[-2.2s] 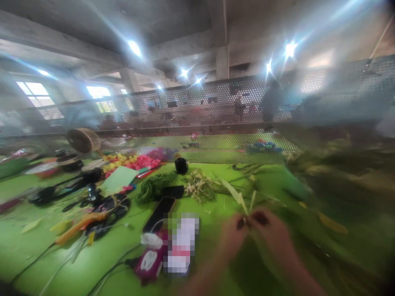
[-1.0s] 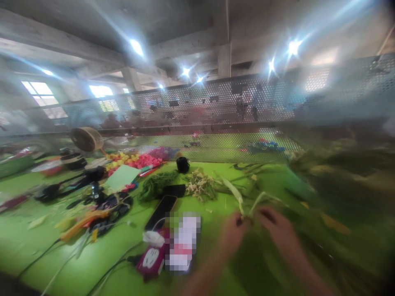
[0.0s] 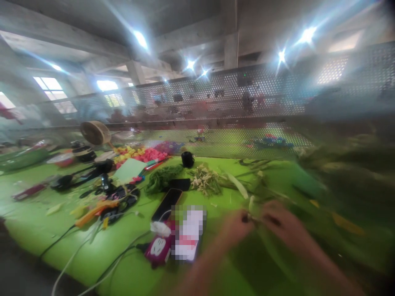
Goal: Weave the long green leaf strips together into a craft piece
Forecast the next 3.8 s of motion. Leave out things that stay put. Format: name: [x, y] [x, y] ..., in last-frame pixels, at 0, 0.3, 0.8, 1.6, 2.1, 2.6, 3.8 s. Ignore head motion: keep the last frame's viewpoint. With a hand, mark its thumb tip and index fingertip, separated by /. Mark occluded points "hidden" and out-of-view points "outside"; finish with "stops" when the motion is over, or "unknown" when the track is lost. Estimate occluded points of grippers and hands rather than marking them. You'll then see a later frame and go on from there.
woven green leaf strips: [254, 215] [255, 216] [256, 220] [252, 220] [249, 219] [241, 208] [251, 212]
left hand: [241, 227]/[241, 228] [240, 229]/[239, 230] [242, 233]/[240, 236] [247, 232]/[240, 235] [244, 226]/[242, 229] [225, 204]/[223, 208] [232, 208]/[232, 214]
right hand: [246, 221]/[248, 228] [246, 221]/[246, 228] [244, 226]/[242, 231] [245, 222]/[242, 225] [246, 226]/[234, 220] [233, 230]/[222, 223] [248, 214]/[247, 218]

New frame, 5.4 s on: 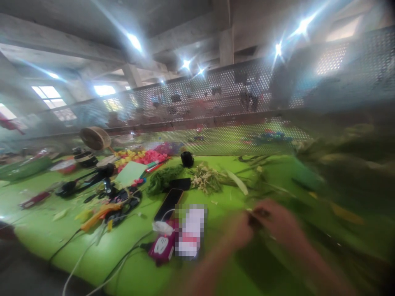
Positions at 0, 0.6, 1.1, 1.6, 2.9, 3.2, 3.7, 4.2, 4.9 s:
woven green leaf strips: [253, 216] [257, 210] [255, 208] [251, 206] [253, 206] [256, 208] [259, 215] [253, 209] [255, 204]
right hand: [240, 215]/[238, 216] [246, 207]/[244, 208] [254, 203]/[251, 199] [243, 213]/[241, 214] [243, 213]/[242, 218] [246, 209]/[247, 206] [245, 210]/[244, 212] [245, 209]/[244, 214] [252, 205]/[250, 199]

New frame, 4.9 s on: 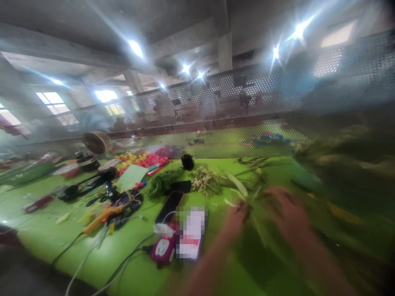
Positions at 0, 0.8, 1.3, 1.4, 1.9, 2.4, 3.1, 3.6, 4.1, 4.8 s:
woven green leaf strips: [254, 206] [248, 206] [247, 214] [247, 207] [249, 205] [248, 212] [251, 206] stops
left hand: [233, 204]/[233, 214] [233, 209]/[229, 213] [234, 213]/[231, 219] [233, 212]/[228, 214] [233, 208]/[232, 212] [235, 208]/[230, 214] [233, 210]/[232, 214] [236, 221]/[240, 219] [239, 220]/[242, 222] [237, 223]/[241, 222]
right hand: [251, 206]/[249, 200] [238, 215]/[238, 220] [233, 231]/[226, 229] [242, 216]/[236, 213] [242, 212]/[238, 212] [237, 218]/[234, 217] [241, 209]/[239, 214] [240, 215]/[236, 214] [239, 211]/[243, 212] [243, 213]/[241, 211]

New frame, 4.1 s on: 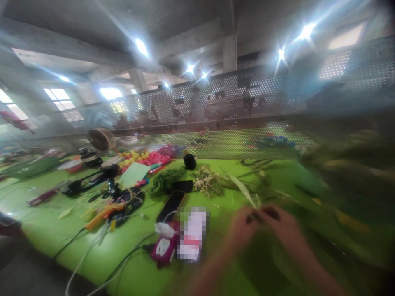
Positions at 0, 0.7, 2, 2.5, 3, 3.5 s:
woven green leaf strips: [257, 212] [256, 213] [254, 217] [253, 218] [246, 207] [245, 210]
left hand: [242, 224]/[245, 225] [239, 226]/[243, 226] [242, 231]/[245, 230] [247, 230]/[245, 230] [229, 206]/[226, 206] [233, 207]/[231, 210]

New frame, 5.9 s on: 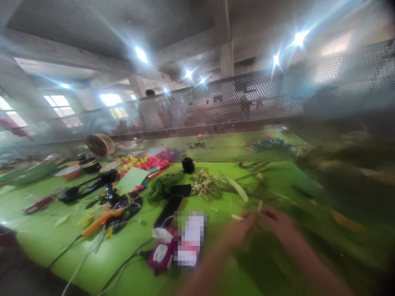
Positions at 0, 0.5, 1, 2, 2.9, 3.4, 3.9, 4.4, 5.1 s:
woven green leaf strips: [256, 216] [257, 216] [250, 214] [247, 212] [256, 216] [253, 215] [248, 222] [255, 212] [253, 216]
left hand: [239, 219]/[241, 224] [240, 219]/[239, 224] [227, 209]/[230, 217] [229, 211]/[228, 217] [242, 223]/[240, 227] [241, 228]/[242, 227] unknown
right hand: [241, 215]/[241, 218] [246, 212]/[245, 217] [241, 220]/[242, 226] [239, 224]/[238, 230] [244, 217]/[242, 219] [243, 217]/[240, 212] [236, 227]/[233, 229] unknown

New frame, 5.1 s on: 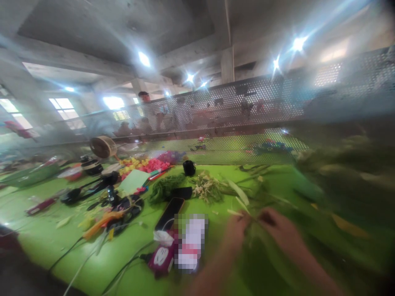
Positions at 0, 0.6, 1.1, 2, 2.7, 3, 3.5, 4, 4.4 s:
left hand: [236, 217]/[235, 226] [245, 231]/[247, 237] [244, 226]/[244, 229] [233, 216]/[231, 222] [239, 222]/[240, 224] [241, 225]/[247, 222] [248, 239]/[251, 242] [238, 220]/[239, 226] [237, 219]/[237, 225]
right hand: [244, 224]/[243, 226] [245, 220]/[245, 221] [247, 218]/[245, 216] [236, 227]/[238, 235] [246, 219]/[244, 222] [246, 217]/[245, 212] [243, 222]/[245, 228] [244, 220]/[245, 225] [243, 218]/[244, 225]

